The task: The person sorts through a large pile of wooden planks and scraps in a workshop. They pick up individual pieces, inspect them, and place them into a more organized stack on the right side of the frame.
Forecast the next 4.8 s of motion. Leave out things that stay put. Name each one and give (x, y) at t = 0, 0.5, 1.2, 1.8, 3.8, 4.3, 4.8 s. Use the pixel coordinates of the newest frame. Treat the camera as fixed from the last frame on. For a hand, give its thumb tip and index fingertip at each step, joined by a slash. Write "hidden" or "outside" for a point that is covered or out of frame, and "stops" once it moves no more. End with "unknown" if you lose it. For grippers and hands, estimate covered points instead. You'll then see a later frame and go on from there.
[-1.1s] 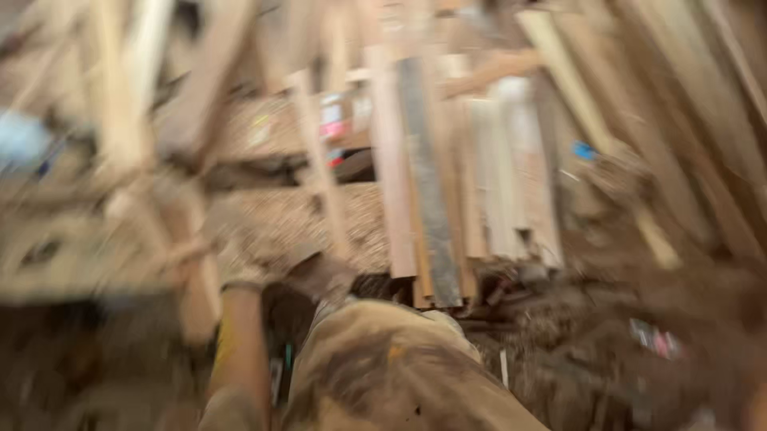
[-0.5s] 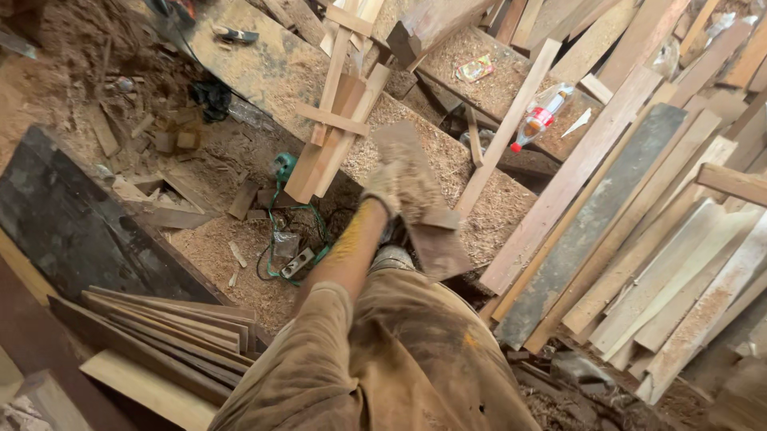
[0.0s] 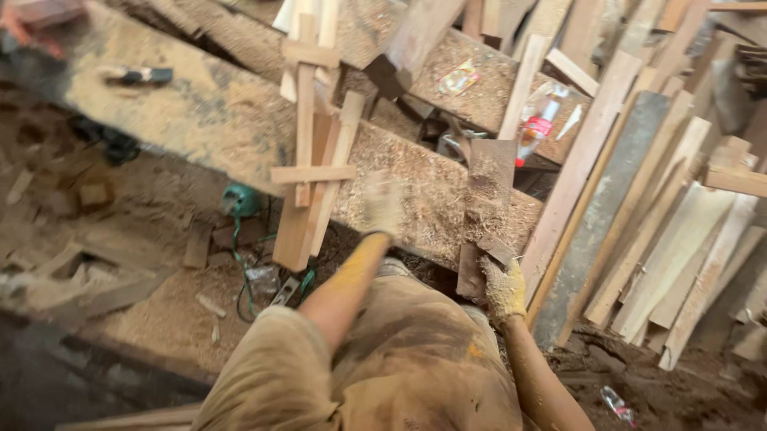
wide brown board with small block: (488, 215) (500, 192) (506, 185) (460, 139) (434, 134) stops
wooden jig with two crosspieces: (306, 110) (309, 108) (168, 111) (195, 112) stops
short pale plank: (336, 170) (336, 170) (336, 170) (336, 170) (339, 190) (545, 233) (619, 261)
left hand: (397, 176)/(389, 166) (304, 167)/(300, 178) (170, 168)/(183, 178) (271, 185)/(226, 180) (360, 250)/(351, 236) (427, 211)/(412, 203) (434, 160)/(429, 147)
right hand: (487, 262)/(491, 257) (486, 220)/(512, 208) (468, 228)/(512, 211) (434, 195)/(491, 177) (458, 251)/(457, 245) (526, 259)/(536, 258) (539, 255)/(564, 247)

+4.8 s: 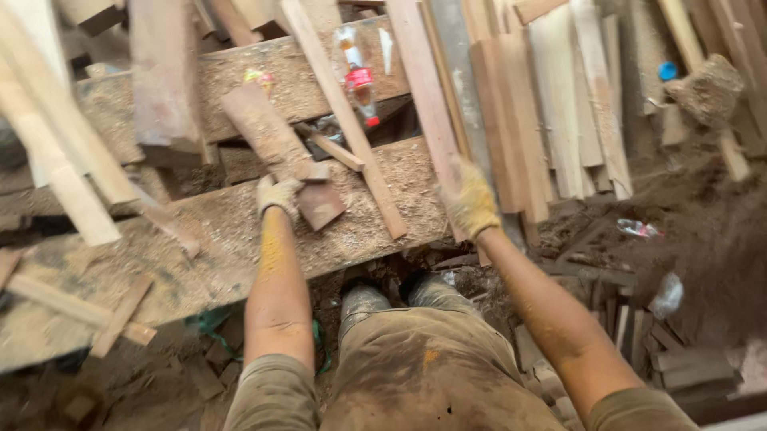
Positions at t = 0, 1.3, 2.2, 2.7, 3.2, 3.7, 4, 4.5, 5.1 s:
wide brown board with small block: (282, 156) (447, 191) hidden hidden hidden hidden hidden hidden hidden
long thin wooden strip: (345, 117) (345, 117) (310, 172) (369, 160) (394, 161) (680, 202) outside outside outside
short wooden stick: (336, 151) (335, 149) (335, 164) (341, 184) (430, 178) hidden hidden hidden hidden
sawdust-covered rag: (707, 91) (707, 91) (707, 91) (707, 91) (707, 91) (707, 91) (707, 91) (707, 91) (678, 48)
left hand: (302, 172)/(291, 163) (387, 157)/(336, 155) (332, 183)/(333, 183) (375, 229)/(358, 221) (432, 276)/(439, 258) (392, 233)/(395, 242) (435, 226)/(437, 217) (659, 154)/(629, 122) (664, 62)/(685, 47)
right hand: (443, 184)/(460, 159) (452, 242)/(459, 235) (512, 271)/(507, 272) (408, 237)/(411, 234) (412, 238)/(405, 236) (603, 291)/(624, 238) outside outside outside

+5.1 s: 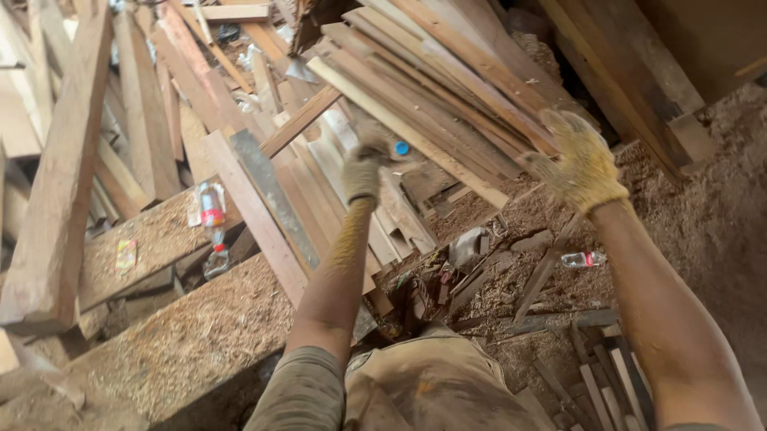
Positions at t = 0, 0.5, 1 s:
left hand: (373, 149)/(378, 135) (278, 242)/(236, 245) (366, 150)/(370, 146)
right hand: (517, 160)/(546, 113) (543, 111)/(550, 94) outside/(494, 21)

